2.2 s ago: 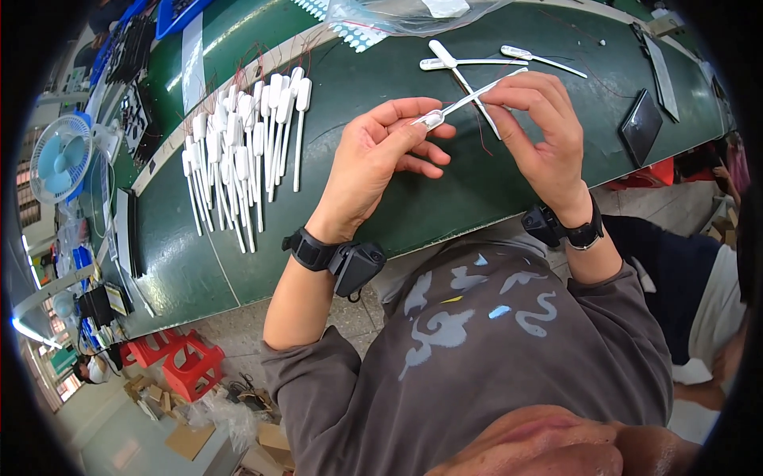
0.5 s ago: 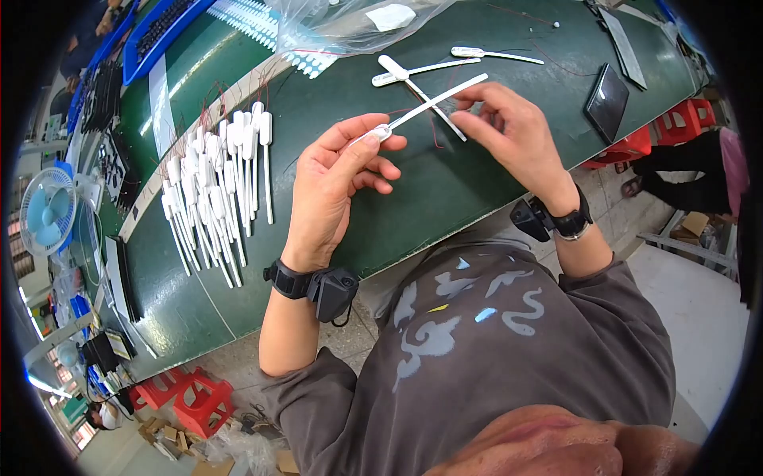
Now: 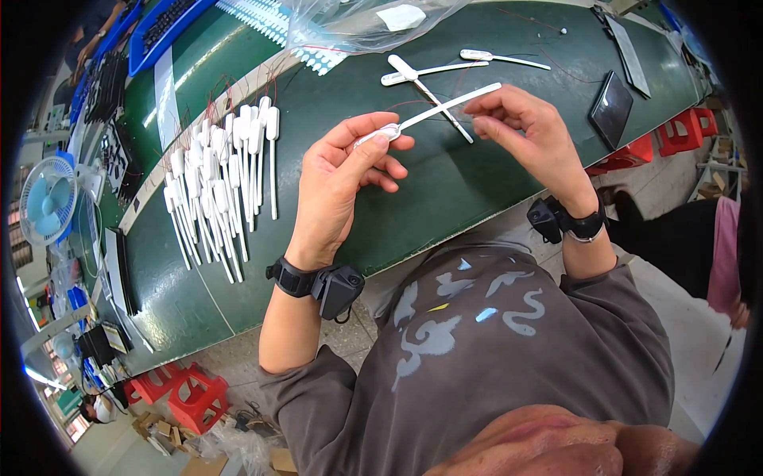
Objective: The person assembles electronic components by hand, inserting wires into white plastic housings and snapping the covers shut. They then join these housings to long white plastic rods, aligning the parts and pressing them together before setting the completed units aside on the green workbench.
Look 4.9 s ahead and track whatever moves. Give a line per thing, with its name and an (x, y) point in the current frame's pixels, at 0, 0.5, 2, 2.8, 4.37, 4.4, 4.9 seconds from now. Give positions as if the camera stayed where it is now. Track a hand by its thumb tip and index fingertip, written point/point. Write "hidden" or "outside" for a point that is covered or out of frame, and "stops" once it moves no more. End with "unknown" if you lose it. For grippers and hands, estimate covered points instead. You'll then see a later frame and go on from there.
white plastic housing with rod and red wire: (424, 115) (451, 147) (436, 142) (442, 137) (436, 141) (436, 141) (428, 136)
left hand: (384, 135)/(394, 118) (405, 154)/(417, 142) (413, 156)/(391, 105) (401, 148)/(406, 139) (406, 151)/(403, 139) (404, 150)/(402, 139) (395, 144)/(393, 140)
right hand: (480, 124)/(475, 114) (497, 102)/(494, 88) (431, 153)/(431, 140) (435, 147)/(436, 136) (422, 146)/(421, 147) (420, 146)/(419, 148) (433, 112)/(422, 110)

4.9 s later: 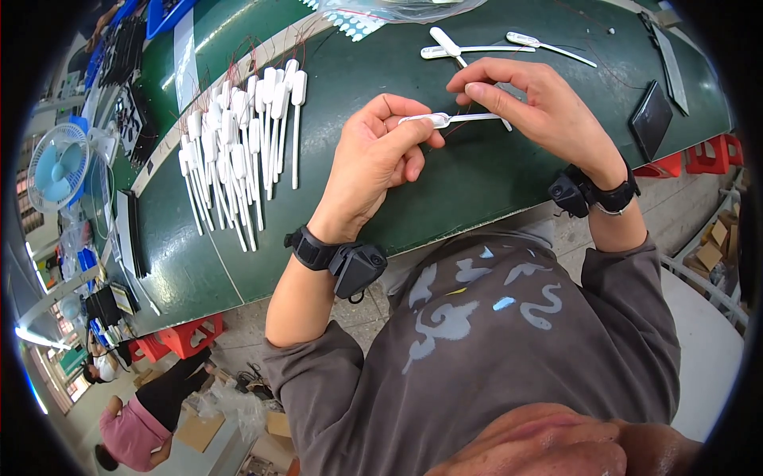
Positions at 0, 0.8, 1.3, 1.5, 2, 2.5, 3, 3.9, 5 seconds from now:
white plastic housing with rod and red wire: (465, 118) (465, 121) (465, 118) (465, 118) (461, 117) (461, 113) (481, 152) (475, 166) (476, 166)
left hand: (430, 122)/(426, 117) (428, 121)/(428, 118) (423, 119)/(438, 115) (425, 119)/(437, 116) (423, 116)/(436, 115) (434, 120)/(432, 114) (444, 161)/(439, 151) (436, 138)/(434, 125) (416, 160)/(423, 146)
right hand: (473, 93)/(461, 89) (462, 117)/(457, 110) (467, 121)/(459, 112) (465, 124)/(458, 115) (463, 129)/(462, 121) (465, 122)/(455, 104) (540, 138)/(537, 122) (538, 161)/(538, 151) (537, 161)/(540, 153)

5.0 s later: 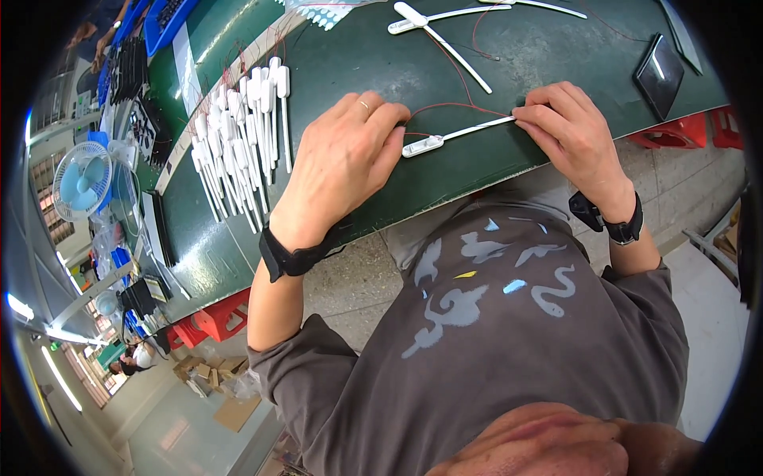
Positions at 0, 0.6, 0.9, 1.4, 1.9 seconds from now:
left hand: (395, 133)/(400, 119) (417, 116)/(416, 110) (385, 118)/(389, 100) (384, 143)/(388, 133) (388, 153)/(389, 144)
right hand: (530, 123)/(529, 114) (529, 122)/(528, 113) (532, 122)/(529, 113) (534, 121)/(529, 111) (471, 151)/(450, 126)

